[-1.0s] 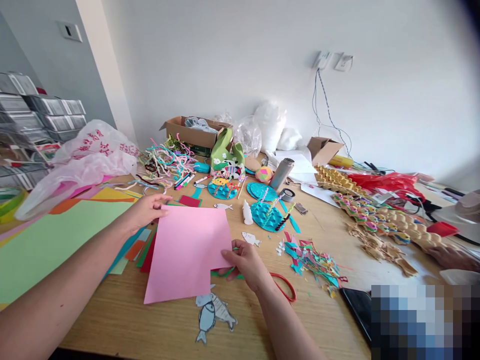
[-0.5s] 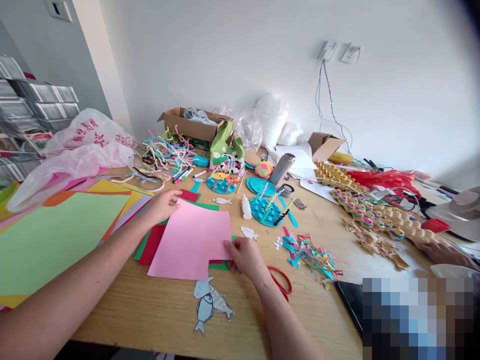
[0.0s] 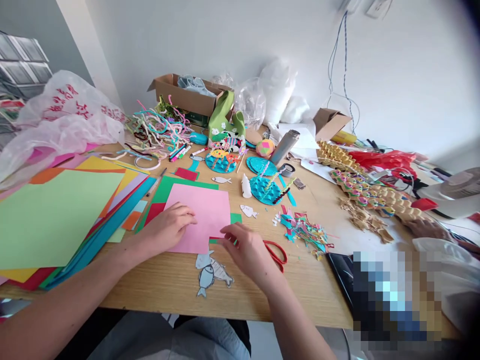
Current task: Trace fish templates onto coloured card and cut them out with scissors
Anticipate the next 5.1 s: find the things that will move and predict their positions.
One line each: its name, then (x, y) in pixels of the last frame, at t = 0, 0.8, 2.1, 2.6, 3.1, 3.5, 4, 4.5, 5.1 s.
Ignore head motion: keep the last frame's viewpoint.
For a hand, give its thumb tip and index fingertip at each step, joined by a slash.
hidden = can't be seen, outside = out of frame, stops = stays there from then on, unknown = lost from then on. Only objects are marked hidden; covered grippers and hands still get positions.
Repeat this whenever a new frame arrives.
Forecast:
striped paper fish template: (220, 272) (240, 268) (204, 226) (201, 226) (198, 235) (196, 240) stops
left hand: (184, 221)/(198, 224) (182, 226)/(195, 233) (188, 223)/(196, 221) (190, 223)/(197, 217) (189, 230)/(195, 228) (187, 238)/(194, 234) (184, 217)/(186, 221) (183, 217)/(187, 222) (181, 181)/(186, 177)
right hand: (220, 239)/(218, 236) (236, 280)/(231, 261) (211, 227)/(210, 225) (210, 225)/(211, 222) (206, 229)/(210, 226) (203, 232)/(208, 229) stops

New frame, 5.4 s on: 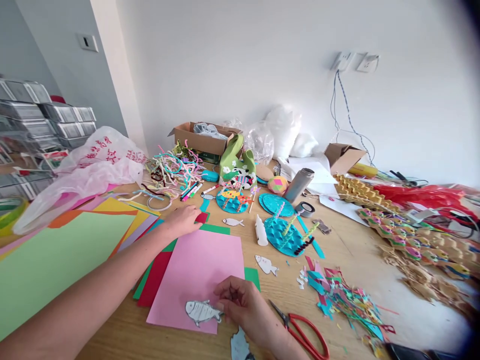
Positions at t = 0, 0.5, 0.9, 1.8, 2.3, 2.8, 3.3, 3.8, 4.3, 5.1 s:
left hand: (199, 222)/(199, 218) (203, 219)/(201, 217) (198, 205)/(190, 214) (192, 282)/(200, 288) (183, 310)/(201, 312) (185, 307)/(195, 311) (183, 306)/(192, 311) (183, 304)/(191, 311) (183, 304)/(192, 310) (187, 301)/(196, 310)
right hand: (211, 303)/(215, 297) (211, 301)/(216, 297) (211, 302)/(216, 297) (210, 305)/(212, 306) (211, 308)/(207, 313) (207, 328)/(213, 312) (206, 323)/(213, 314) (216, 308)/(213, 306) (214, 317)/(214, 314) (214, 317)/(215, 313)

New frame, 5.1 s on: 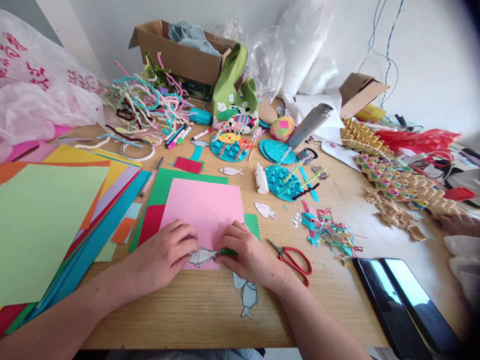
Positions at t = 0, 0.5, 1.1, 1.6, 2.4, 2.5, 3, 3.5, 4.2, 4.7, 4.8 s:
left hand: (188, 249)/(199, 256) (188, 250)/(202, 259) (189, 251)/(203, 258) (194, 273)/(206, 262) (209, 292)/(209, 265) (211, 292)/(209, 264) (177, 293)/(201, 262) (182, 292)/(201, 264) (188, 287)/(205, 265) (197, 283)/(202, 264) (200, 282)/(202, 263)
right hand: (217, 259)/(218, 255) (227, 251)/(215, 254) (227, 252)/(213, 259) (229, 251)/(214, 260) (229, 250)/(213, 262) (229, 251)/(213, 262) (231, 245)/(214, 253) (228, 248)/(212, 252) (273, 220)/(264, 220) (151, 184)/(153, 184) (150, 179)/(154, 180)

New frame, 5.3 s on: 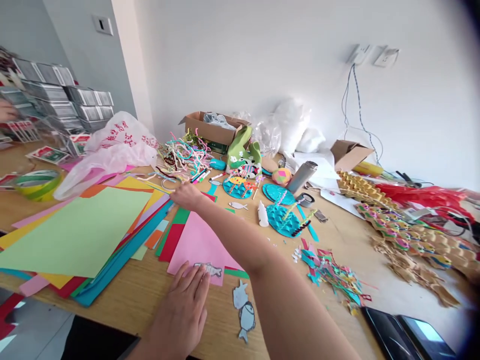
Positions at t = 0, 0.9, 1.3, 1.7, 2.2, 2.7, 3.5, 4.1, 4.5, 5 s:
pen with black tip: (175, 203) (220, 250) (217, 249) (217, 250) (217, 250) (219, 248) (225, 248) (228, 248) stops
right hand: (178, 196)/(177, 199) (210, 251)/(213, 252) (209, 248)/(211, 254) (209, 250)/(212, 256) (209, 250)/(210, 255) (211, 248)/(214, 253) (218, 250)/(220, 254) (222, 249)/(224, 252) stops

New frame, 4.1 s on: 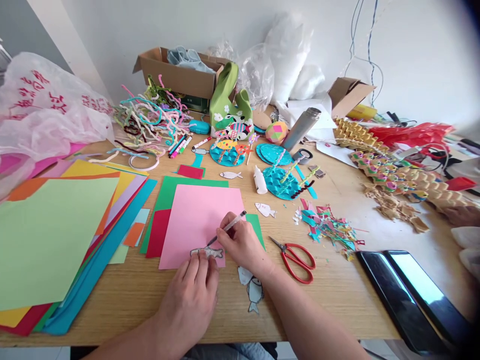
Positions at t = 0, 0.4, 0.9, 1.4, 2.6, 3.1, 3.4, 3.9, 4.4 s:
pen with black tip: (226, 229) (228, 228) (229, 228) (228, 230) (233, 233) (240, 235) (241, 233) (244, 233) (245, 231)
left hand: (210, 280)/(213, 259) (211, 279)/(213, 258) (210, 279)/(213, 258) (210, 278)/(213, 258) (210, 275)/(216, 258) (212, 268)/(217, 265) (212, 265)/(217, 264) (211, 264)/(218, 265) (208, 263)/(219, 261)
right hand: (219, 232)/(222, 235) (222, 232)/(225, 233) (223, 232)/(225, 235) (222, 234)/(224, 237) (226, 245)/(226, 244) (227, 247)/(229, 245) (228, 245)/(231, 243) (230, 242)/(235, 242) (232, 241)/(236, 241)

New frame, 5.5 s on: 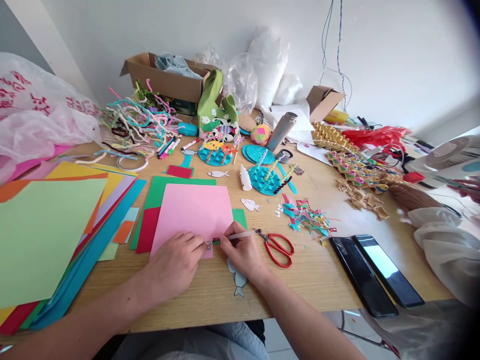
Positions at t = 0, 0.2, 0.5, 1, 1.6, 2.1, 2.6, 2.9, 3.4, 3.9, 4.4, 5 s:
pen with black tip: (237, 236) (237, 238) (237, 240) (236, 241) (235, 242) (236, 244) (238, 246) (233, 251) (230, 251) (197, 218) (190, 220) (190, 221)
left hand: (193, 253)/(209, 250) (192, 253)/(208, 250) (192, 254)/(208, 251) (193, 253)/(207, 251) (194, 254)/(208, 250) (193, 254)/(209, 250) (193, 252)/(208, 250) (191, 258)/(208, 250) (198, 271)/(204, 250) (200, 275)/(202, 256) stops
right hand: (222, 238)/(226, 243) (222, 239)/(227, 245) (221, 240)/(227, 246) (221, 242)/(225, 248) (220, 245)/(223, 249) (221, 246)/(225, 251) (220, 242)/(219, 245) (218, 244)/(212, 245) (215, 245)/(209, 246) (180, 228)/(184, 235) stops

